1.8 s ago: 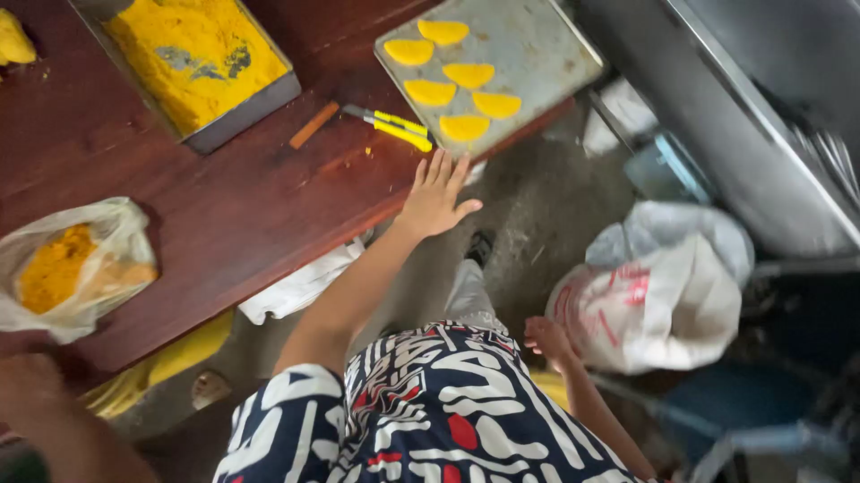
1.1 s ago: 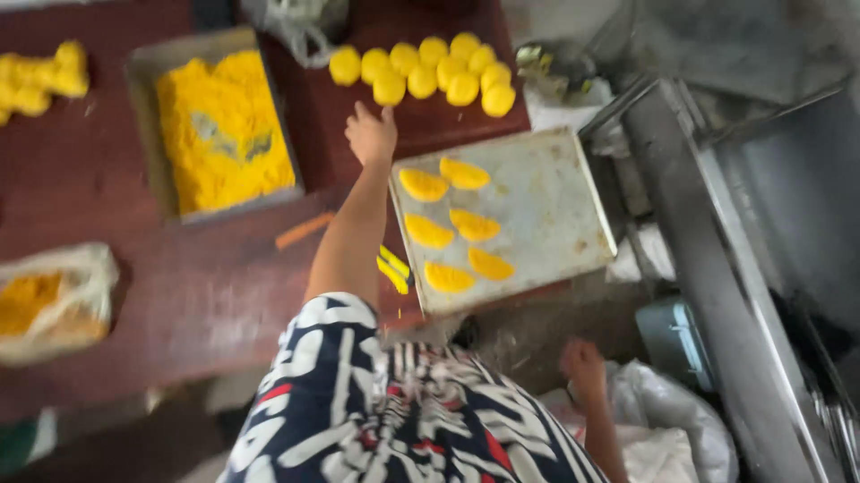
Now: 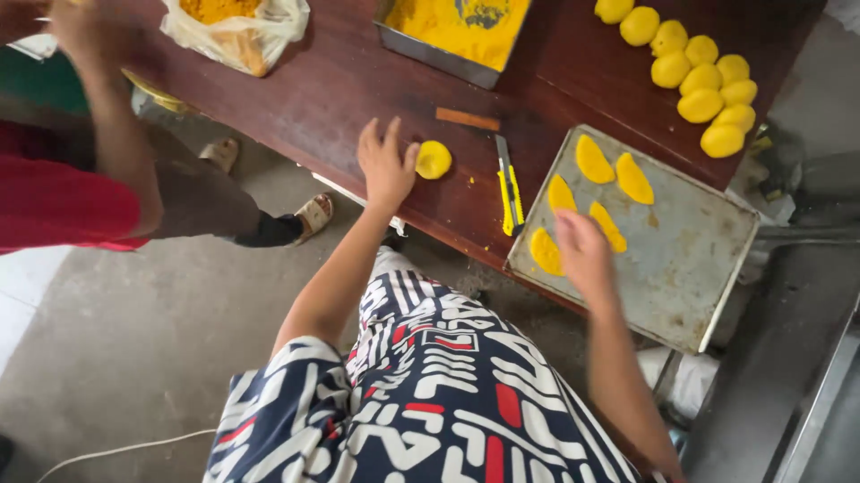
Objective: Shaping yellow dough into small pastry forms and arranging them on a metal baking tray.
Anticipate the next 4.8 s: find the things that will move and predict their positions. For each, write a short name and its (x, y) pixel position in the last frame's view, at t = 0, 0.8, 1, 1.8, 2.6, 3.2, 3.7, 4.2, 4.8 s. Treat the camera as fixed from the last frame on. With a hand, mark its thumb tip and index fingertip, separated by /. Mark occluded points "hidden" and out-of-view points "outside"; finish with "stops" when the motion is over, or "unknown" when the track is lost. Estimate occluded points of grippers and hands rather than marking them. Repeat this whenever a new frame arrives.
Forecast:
yellow dough piece: (431, 160) (428, 167) (419, 164) (418, 151) (430, 168) (423, 161) (410, 163) (425, 160) (431, 161)
left hand: (416, 146)/(398, 120) (351, 97)/(334, 67) (349, 96)/(333, 67) (374, 147)/(377, 109) (417, 213)/(423, 175) (397, 181)/(412, 142) (375, 159)/(372, 115) (403, 208)/(414, 166) (438, 235)/(441, 184)
right hand: (561, 224)/(559, 211) (412, 103)/(437, 76) (414, 103)/(433, 76) (448, 135)/(467, 107) (418, 205)/(442, 166) (411, 179)/(444, 146) (378, 170)/(418, 137) (500, 184)/(511, 181) (522, 174)/(513, 173)

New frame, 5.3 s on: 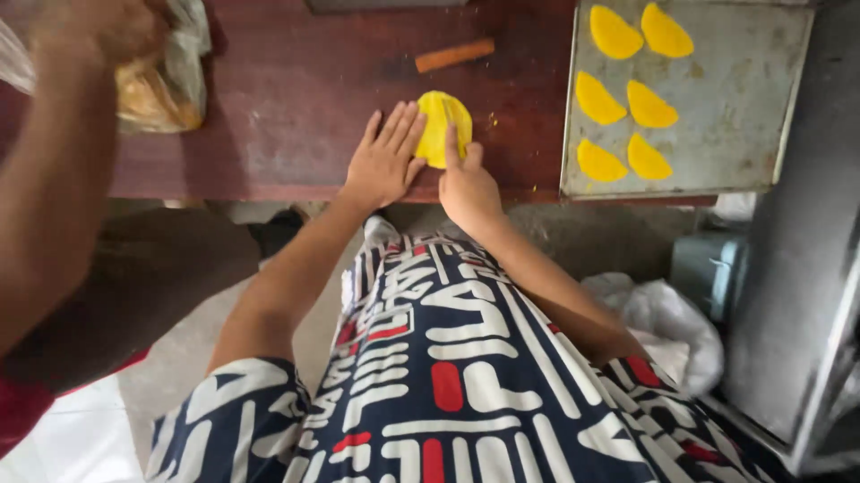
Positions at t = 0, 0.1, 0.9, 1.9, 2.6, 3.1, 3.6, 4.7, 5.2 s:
yellow utility knife: (450, 145) (446, 145) (507, 139) (522, 97) stops
yellow dough piece: (442, 129) (440, 129) (455, 127) (444, 136) (446, 131) (448, 133) outside outside (431, 38)
yellow dough half-moon: hidden hidden (434, 129) (363, 144) (350, 139) (340, 135) stops
left hand: (424, 162)/(420, 118) (420, 159)/(416, 115) (425, 112)/(415, 72) (335, 78)/(295, 26) outside outside outside (213, 59)/(191, 27) (396, 8)/(410, 17)
right hand: (448, 177)/(458, 127) (435, 163)/(445, 110) (505, 163)/(520, 121) (449, 118)/(451, 105) (455, 123)/(456, 111) (455, 129)/(456, 119) outside outside outside/(422, 11)

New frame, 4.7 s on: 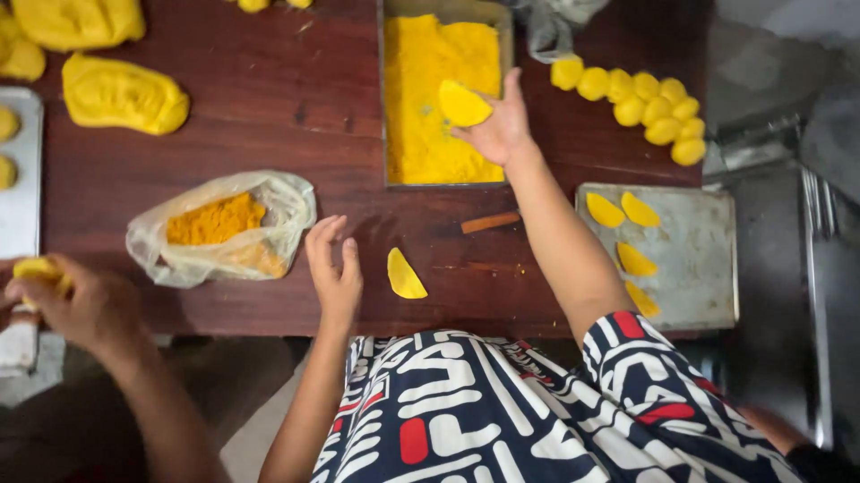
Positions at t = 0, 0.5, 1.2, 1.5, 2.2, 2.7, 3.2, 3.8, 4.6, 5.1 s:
yellow dough piece: (462, 103) (504, 225) (681, 309) (681, 309) (671, 312) stops
yellow dough half-moon: (404, 275) (404, 275) (404, 275) (404, 275) (404, 275) (400, 291) (430, 112) (440, 116) (452, 121) (536, 225)
left hand: (350, 239)/(342, 219) (480, 206)/(484, 208) (677, 294)/(662, 289) (686, 296)/(671, 292) (423, 272)/(408, 260) (324, 294)/(318, 283) (325, 286)/(322, 276) (330, 281)/(328, 272) (333, 291)/(329, 281) (537, 244)/(536, 212)
right hand: (521, 70)/(454, 87) (548, 197)/(495, 206) (719, 315)/(686, 307) (695, 313)/(689, 309) (632, 274)/(637, 262) (401, 287)/(393, 276) (426, 131)/(419, 114) (395, 144)/(394, 98) (498, 88)/(448, 102) (576, 176)/(503, 190)

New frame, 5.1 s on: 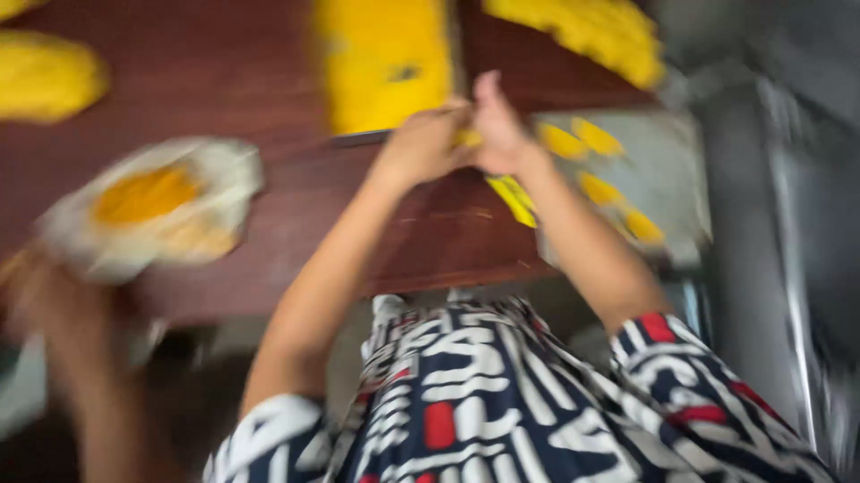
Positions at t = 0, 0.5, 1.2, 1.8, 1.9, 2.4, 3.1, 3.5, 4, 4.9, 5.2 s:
yellow dough half-moon: (468, 137) (599, 225) (624, 181) stops
yellow dough piece: hidden hidden hidden (608, 63) (605, 62) (457, 208) (429, 226) (424, 226) (425, 215) (444, 220) (450, 227)
left hand: (470, 154)/(464, 121) (603, 211)/(593, 206) (619, 169)/(602, 167) (556, 220)/(545, 204) (518, 249)/(505, 237) (345, 230)/(338, 216) (328, 230)/(320, 216) (328, 216)/(316, 201) (331, 226)/(319, 211) (452, 278)/(441, 237) (458, 270)/(441, 230)
right hand: (495, 70)/(427, 106) (670, 189)/(614, 195) (638, 184)/(641, 179) (606, 62)/(620, 53) (599, 70)/(617, 56) (463, 207)/(460, 186) (395, 185)/(404, 151) (391, 161)/(399, 125) (397, 169)/(407, 138) (450, 272)/(451, 232) (459, 269)/(459, 227)

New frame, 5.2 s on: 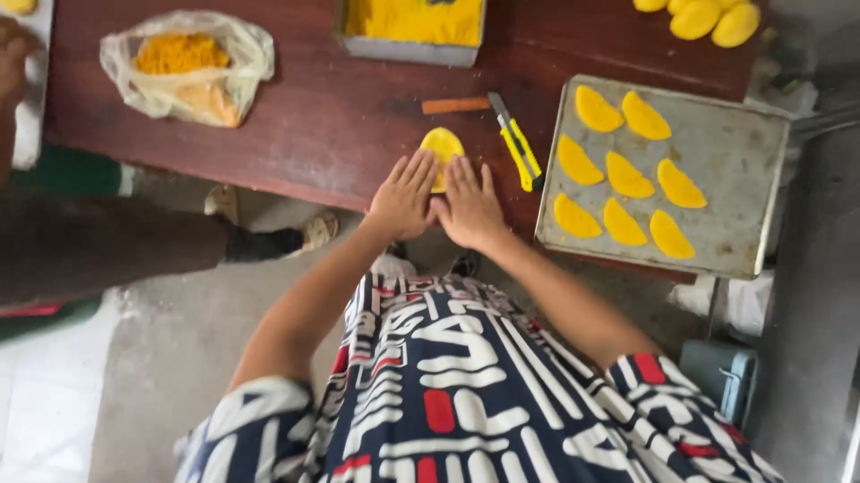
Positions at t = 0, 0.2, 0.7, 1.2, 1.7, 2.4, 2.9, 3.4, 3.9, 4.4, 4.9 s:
yellow utility knife: (516, 144) (516, 144) (516, 144) (507, 125) (536, 139) (444, 158) (473, 143) (504, 128) (506, 139) stops
yellow dough piece: (441, 158) (439, 142) (430, 149) (447, 151) (431, 145) (436, 149) (447, 155) (447, 155) (434, 134) outside outside
yellow dough half-moon: hidden hidden hidden hidden hidden hidden (420, 145) (420, 152) (331, 130) (280, 116) (270, 105)
left hand: (435, 206)/(431, 159) (431, 195)/(430, 148) (411, 190)/(409, 147) (451, 169)/(444, 118) (484, 191)/(469, 136) (411, 167)/(416, 131) (408, 159)/(414, 123) (422, 139)/(424, 124) (326, 127)/(323, 118) (275, 113)/(271, 106) (264, 104)/(261, 97)
right hand: (434, 203)/(450, 162) (433, 194)/(456, 151) (410, 174)/(438, 134) (505, 141)/(521, 125) (524, 135)/(531, 128) (427, 171)/(444, 129) (415, 239)/(432, 190) (465, 135)/(473, 109) (436, 115)/(435, 107) (377, 1)/outside outside

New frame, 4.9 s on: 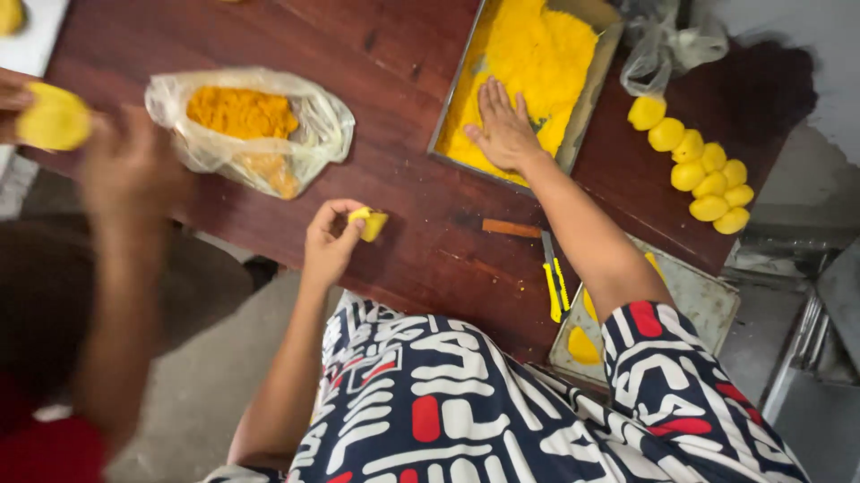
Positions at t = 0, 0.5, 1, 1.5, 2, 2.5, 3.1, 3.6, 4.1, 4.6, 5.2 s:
yellow dough piece: (508, 142) (528, 173) (587, 325) (688, 328) (678, 296) stops
yellow dough half-moon: (368, 223) (435, 233) (543, 313) (651, 324) (654, 293) (624, 266) (573, 221) (489, 120) (521, 175) (556, 235) (683, 347)
left hand: (362, 220)/(359, 211) (460, 201)/(459, 197) (592, 324)/(594, 295) (686, 323)/(683, 310) (683, 288)/(679, 277) (698, 281)/(690, 261) (450, 232)/(438, 211) (395, 242)/(395, 229) (404, 241)/(404, 230) (519, 222)/(521, 208) (681, 328)/(672, 319)
right hand: (465, 126)/(485, 83) (606, 147)/(541, 137) (645, 314)/(590, 285) (720, 329)/(700, 316) (688, 300)/(683, 292) (711, 310)/(723, 306) (588, 225)/(584, 206) (484, 142)/(500, 96) (475, 144)/(488, 99) (628, 223)/(552, 208) (727, 352)/(694, 334)

